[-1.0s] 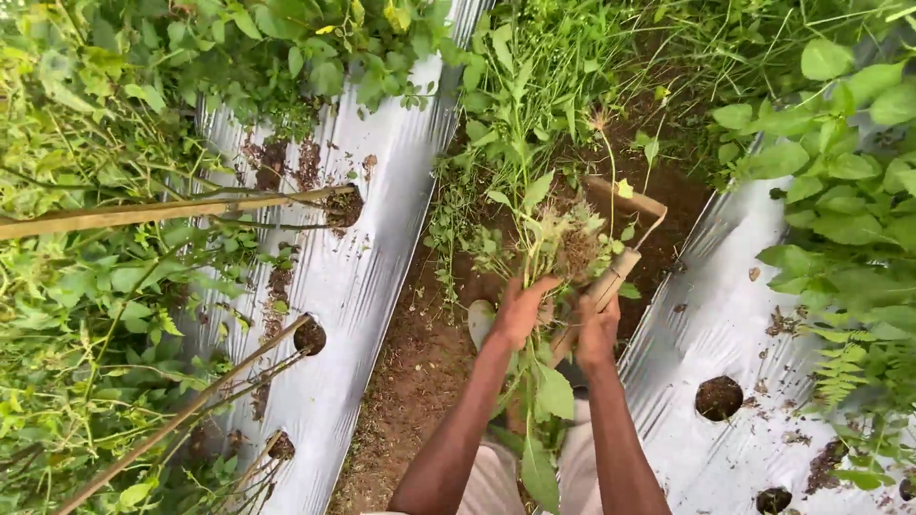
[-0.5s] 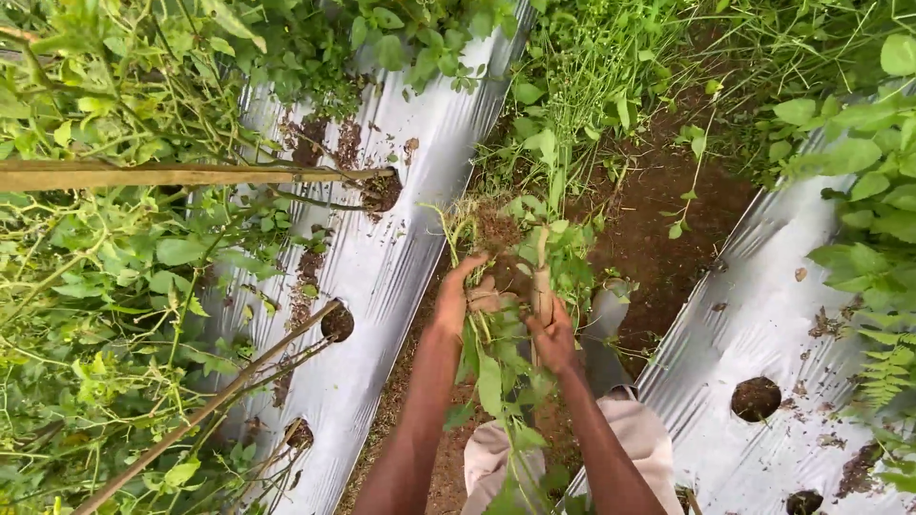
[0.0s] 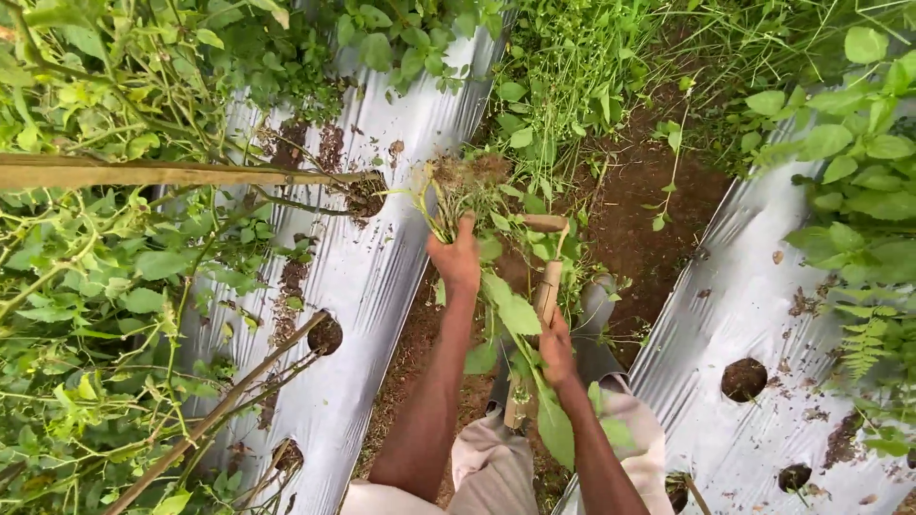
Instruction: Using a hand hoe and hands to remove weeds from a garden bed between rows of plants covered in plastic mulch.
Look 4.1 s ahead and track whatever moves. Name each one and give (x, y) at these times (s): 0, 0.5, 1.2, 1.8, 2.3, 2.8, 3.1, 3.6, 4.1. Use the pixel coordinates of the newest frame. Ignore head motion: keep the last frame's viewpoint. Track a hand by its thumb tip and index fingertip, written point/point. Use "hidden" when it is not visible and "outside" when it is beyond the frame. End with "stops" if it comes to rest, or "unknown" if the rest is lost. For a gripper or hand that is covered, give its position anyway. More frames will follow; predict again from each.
wooden-handled hand hoe: (545, 300) (539, 320) (571, 315) (580, 267) (602, 262) (669, 271) (640, 333) (581, 332) (575, 281)
bunch of uprooted leafy weeds: (479, 257) (504, 269) (503, 312) (536, 332) (551, 319) (496, 253) (513, 249) (528, 232) (516, 249)
left hand: (473, 218)/(438, 233) (509, 236)/(476, 231) (499, 284)/(493, 299) (543, 318)/(523, 320) (563, 321)/(555, 315) (507, 279)/(471, 262) (525, 242)/(480, 248) (542, 230)/(510, 230) (531, 243)/(499, 245)
right hand: (550, 327)/(548, 311) (525, 362)/(545, 334) (582, 342)/(578, 327) (561, 317)/(574, 281) (569, 297)/(569, 257) (641, 292)/(647, 257) (624, 331)/(636, 330) (573, 312)/(579, 321) (565, 269)/(563, 272)

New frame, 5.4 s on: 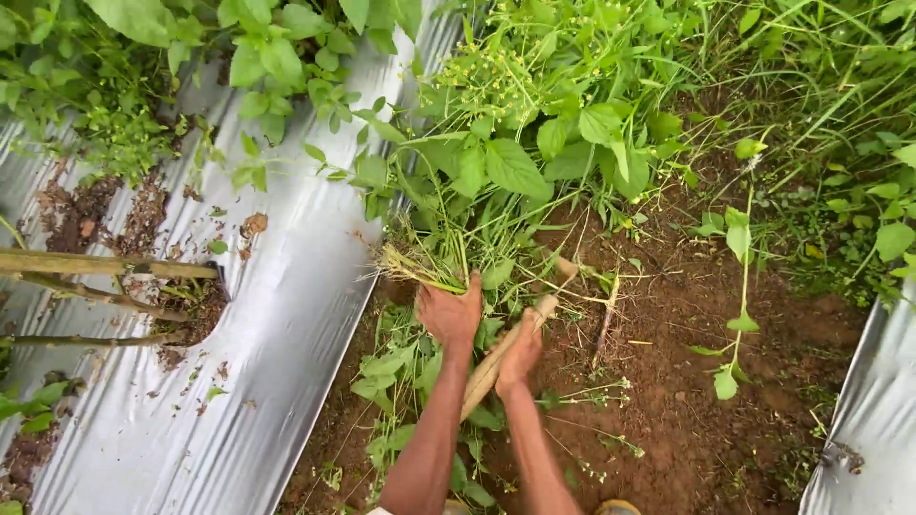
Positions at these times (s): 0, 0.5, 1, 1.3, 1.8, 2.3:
wooden-handled hand hoe: (518, 336) (496, 389) (609, 376) (531, 400) (512, 411) (552, 409)
bunch of uprooted leafy weeds: (437, 308) (443, 334) (426, 344) (428, 359) (459, 372) (459, 371)
left hand: (481, 270)/(425, 277) (503, 317)/(440, 299) (461, 341)/(424, 328) (478, 341)/(426, 327) (534, 365)/(461, 325) (524, 354)/(454, 321)
right hand: (531, 311)/(517, 319) (499, 376)/(503, 373) (642, 361)/(619, 361) (556, 375)/(537, 380) (539, 383)/(524, 390) (579, 385)/(564, 385)

